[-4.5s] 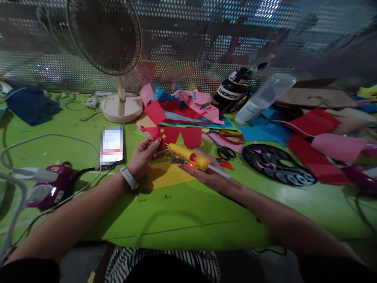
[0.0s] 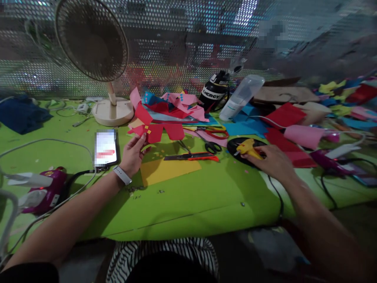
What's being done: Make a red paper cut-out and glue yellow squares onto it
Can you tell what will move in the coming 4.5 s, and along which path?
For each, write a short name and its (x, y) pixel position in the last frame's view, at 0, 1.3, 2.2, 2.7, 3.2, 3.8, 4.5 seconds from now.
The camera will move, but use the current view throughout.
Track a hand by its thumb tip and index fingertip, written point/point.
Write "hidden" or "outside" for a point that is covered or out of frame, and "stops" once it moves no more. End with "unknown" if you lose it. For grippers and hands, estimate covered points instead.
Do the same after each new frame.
metal tweezers: (184, 145) (200, 130) (196, 135) stops
right hand: (246, 157)/(252, 152) (198, 125)/(197, 135) (185, 136)/(184, 137) stops

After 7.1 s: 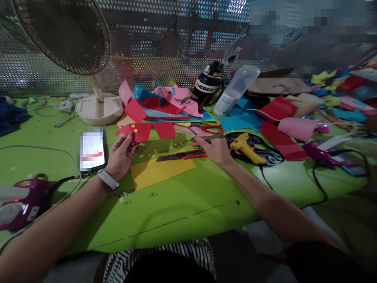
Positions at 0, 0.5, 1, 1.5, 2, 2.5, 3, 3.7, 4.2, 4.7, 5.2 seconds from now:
red paper cut-out: (144, 130) (144, 131) (144, 131) (144, 129) (146, 131) (146, 133) (146, 132) (149, 132) (150, 134) stops
metal tweezers: (207, 138) (209, 137) (206, 139) (214, 136) (178, 138) (171, 138) (173, 135) (174, 135) stops
small yellow paper square: hidden hidden hidden (190, 140) (148, 143) (142, 140) (144, 140) (144, 142) stops
left hand: (133, 136)/(129, 136) (134, 136)/(129, 136) (133, 135)/(129, 136) (134, 136)/(130, 137) (138, 139)/(137, 139) (139, 140)/(139, 140) (142, 143)/(141, 143) (145, 146)/(140, 142) stops
right hand: (194, 137)/(192, 140) (195, 135)/(193, 139) (193, 139)/(192, 141) (198, 135)/(196, 138) (161, 139)/(159, 141) (157, 139)/(154, 139) (159, 134)/(157, 136) (161, 134)/(159, 137) (163, 131)/(161, 136) stops

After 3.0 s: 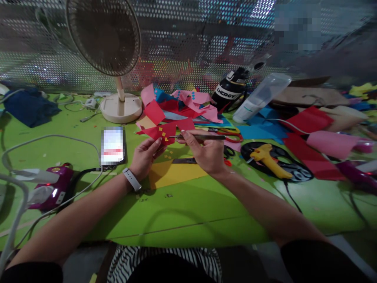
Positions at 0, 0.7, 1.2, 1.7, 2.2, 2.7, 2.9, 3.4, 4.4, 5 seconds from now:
left hand: (163, 142)/(161, 141) (166, 145)/(161, 141) stops

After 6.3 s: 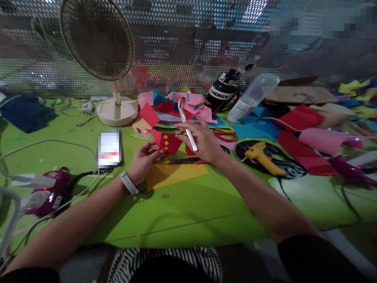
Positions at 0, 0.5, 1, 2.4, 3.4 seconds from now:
red paper cut-out: (173, 142) (174, 147) (172, 150) (154, 143) (152, 141)
metal tweezers: (187, 127) (186, 132) (184, 137) (192, 140) (187, 143)
small yellow paper square: (166, 148) hidden hidden (135, 143) (132, 145)
right hand: (176, 136)/(173, 129) (175, 139)/(170, 135) (174, 144)/(169, 139) (196, 141)/(182, 142) (255, 161)/(266, 161)

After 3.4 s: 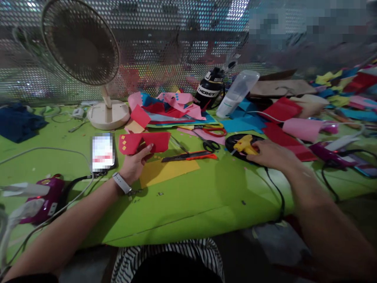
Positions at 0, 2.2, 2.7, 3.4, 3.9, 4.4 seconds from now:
red paper cut-out: (144, 142) (143, 145) (143, 145) (140, 143) (139, 140) (135, 139)
yellow hot glue gun: (245, 145) (180, 150) (180, 149) (210, 136) (248, 144) (248, 147)
left hand: (153, 146)/(148, 142) (155, 150)/(153, 143) (156, 149)/(153, 142) (153, 147)/(148, 140) (151, 144)/(145, 135) (146, 142)/(141, 136)
right hand: (244, 154)/(253, 153) (175, 162)/(165, 163) (173, 161)/(165, 159) (199, 146)/(207, 141) (248, 148)/(255, 147) (179, 149)/(172, 137)

